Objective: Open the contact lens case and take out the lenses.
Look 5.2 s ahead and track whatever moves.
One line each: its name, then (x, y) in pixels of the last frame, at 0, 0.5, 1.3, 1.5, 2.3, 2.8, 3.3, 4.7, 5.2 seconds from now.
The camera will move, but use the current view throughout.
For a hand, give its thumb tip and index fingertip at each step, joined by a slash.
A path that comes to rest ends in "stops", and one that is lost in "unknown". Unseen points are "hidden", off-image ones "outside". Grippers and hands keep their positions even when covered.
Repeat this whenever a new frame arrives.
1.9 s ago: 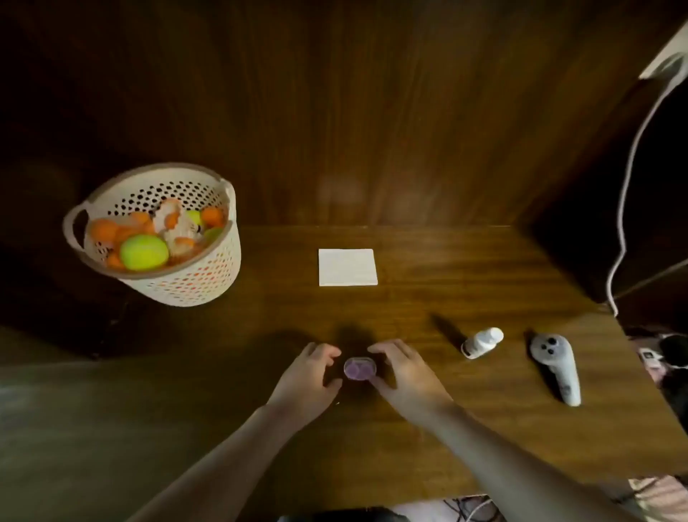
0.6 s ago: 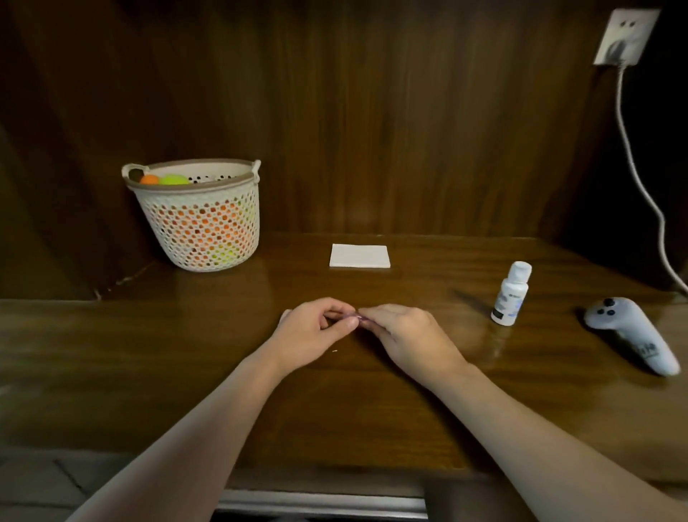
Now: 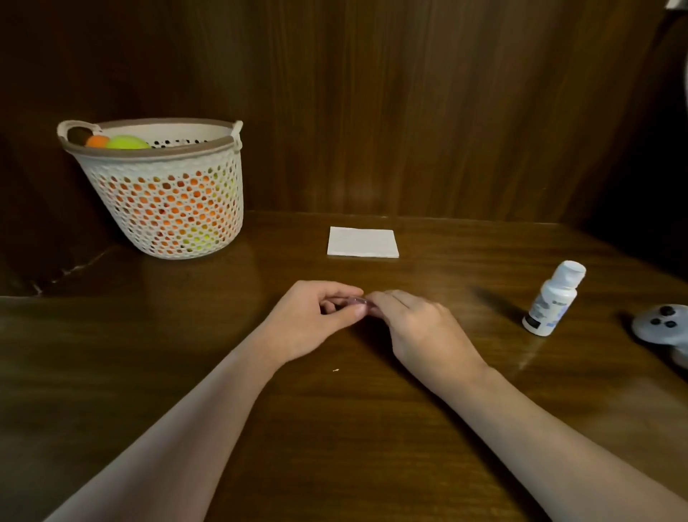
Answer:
clear hinged outer case with mirror: (359, 303) (361, 304) (377, 310) (376, 311) (372, 306) (371, 305) (371, 306) (288, 298) (281, 295)
clear two-well contact lens case: hidden hidden (377, 323) (376, 324) (373, 318) (373, 320) (402, 273) (374, 297) (396, 328)
pink round screw cap: hidden hidden (387, 321) (386, 322) (383, 316) (378, 319) (405, 279) (384, 297) (405, 326)
pink round screw cap: hidden hidden (368, 317) (368, 318) (363, 314) (360, 315) (399, 264) (363, 293) (387, 326)
left hand: (357, 307)/(364, 286) (359, 308)/(366, 288) (366, 326)/(367, 276) (368, 328)/(371, 270) (366, 326)/(362, 265) (368, 327)/(363, 267) (363, 319)/(365, 285) (290, 304)/(296, 287) (395, 332)/(395, 307)
right hand: (376, 317)/(363, 293) (377, 318)/(363, 295) (391, 294)/(394, 285) (390, 293)/(391, 288) (368, 323)/(381, 310) (369, 325)/(374, 318) (400, 276)/(400, 277) (376, 296)/(376, 297) (397, 314)/(393, 318)

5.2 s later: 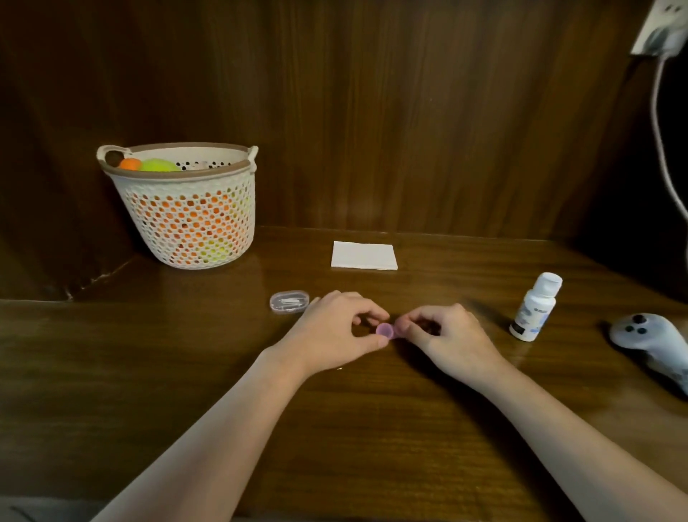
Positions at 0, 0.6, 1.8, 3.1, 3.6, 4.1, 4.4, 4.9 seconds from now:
left hand: (392, 335)/(392, 313) (385, 332)/(387, 315) (376, 330)/(387, 317) stops
right hand: (394, 320)/(390, 324) (388, 330)/(389, 323) (389, 338)/(387, 328) (382, 339)/(386, 305) (385, 334)/(388, 308) (390, 334)/(388, 309) (386, 341)/(388, 304) (384, 339)/(389, 305)

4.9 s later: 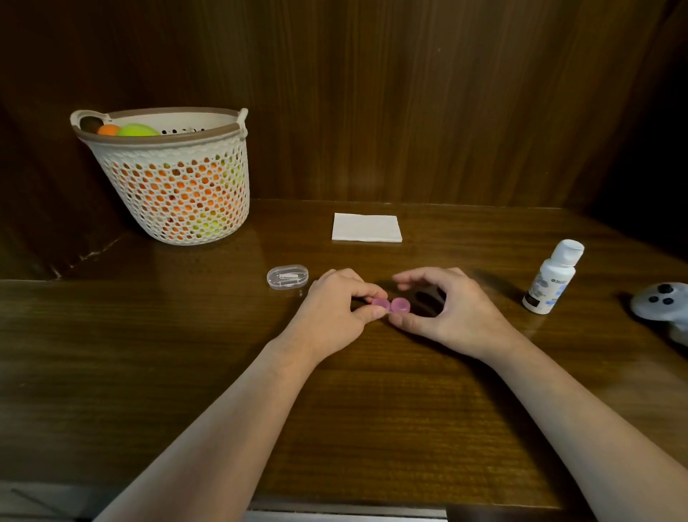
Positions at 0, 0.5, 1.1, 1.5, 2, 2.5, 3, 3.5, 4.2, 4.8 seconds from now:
pink round screw cap: (400, 305) (400, 306) (401, 300) (422, 295) (447, 289) (443, 298) (438, 307) stops
right hand: (389, 314)/(394, 278) (388, 318)/(391, 279) (396, 303)/(391, 278) (423, 282)/(427, 270) (423, 299)/(434, 286) (423, 295)/(432, 299) (395, 314)/(394, 285) (394, 311)/(393, 289) (395, 310)/(395, 295) (392, 308)/(395, 304)

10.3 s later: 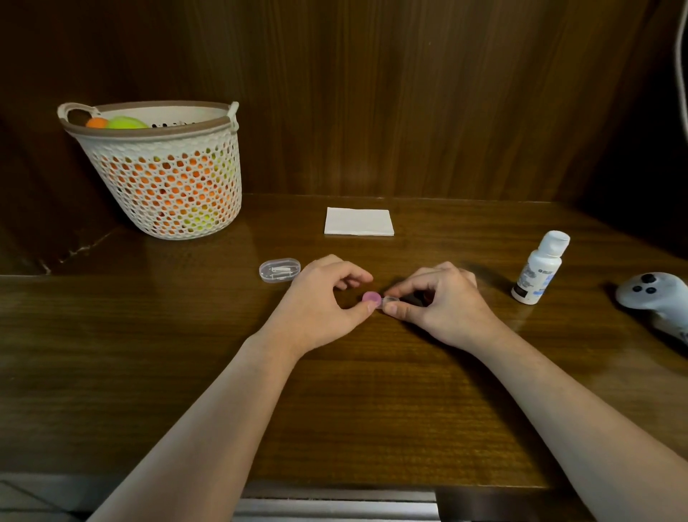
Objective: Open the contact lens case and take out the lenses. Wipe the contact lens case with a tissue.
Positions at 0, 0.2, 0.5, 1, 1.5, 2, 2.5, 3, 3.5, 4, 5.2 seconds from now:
clear two-well contact lens case: (382, 301) (382, 301) (382, 301) (382, 301) (380, 302) (381, 302) (382, 302) (366, 303) (93, 468) outside hidden
pink round screw cap: (371, 298) (371, 298) (371, 297) (370, 295) (355, 295) (341, 294) (334, 293) (334, 293) (334, 293) hidden hidden
left hand: (375, 302)/(375, 278) (375, 305)/(385, 273) (376, 302)/(385, 281) (380, 300)/(385, 285) (350, 265)/(364, 261) (342, 273)/(348, 275) (362, 285)/(368, 271) (350, 320)/(348, 284) (95, 478)/(98, 437) outside outside
right hand: (383, 298)/(386, 292) (383, 299)/(386, 292) (383, 298)/(385, 291) (383, 299)/(386, 294) (383, 299)/(386, 293) (384, 300)/(385, 291) (384, 300)/(388, 294) (371, 307)/(372, 299) (82, 497)/(105, 454) outside outside

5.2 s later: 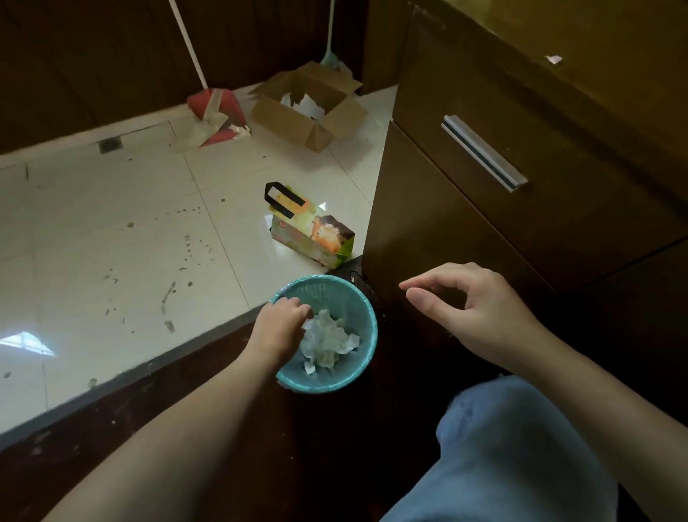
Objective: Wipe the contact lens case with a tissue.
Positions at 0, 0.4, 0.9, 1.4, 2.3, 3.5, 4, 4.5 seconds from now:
left hand: (303, 321)/(310, 311) (318, 325)/(311, 331) (308, 320)/(321, 316) (308, 322)/(322, 315) (308, 316)/(316, 310) unknown
right hand: (414, 292)/(403, 286) (422, 299)/(411, 293) (433, 296)/(422, 291) stops

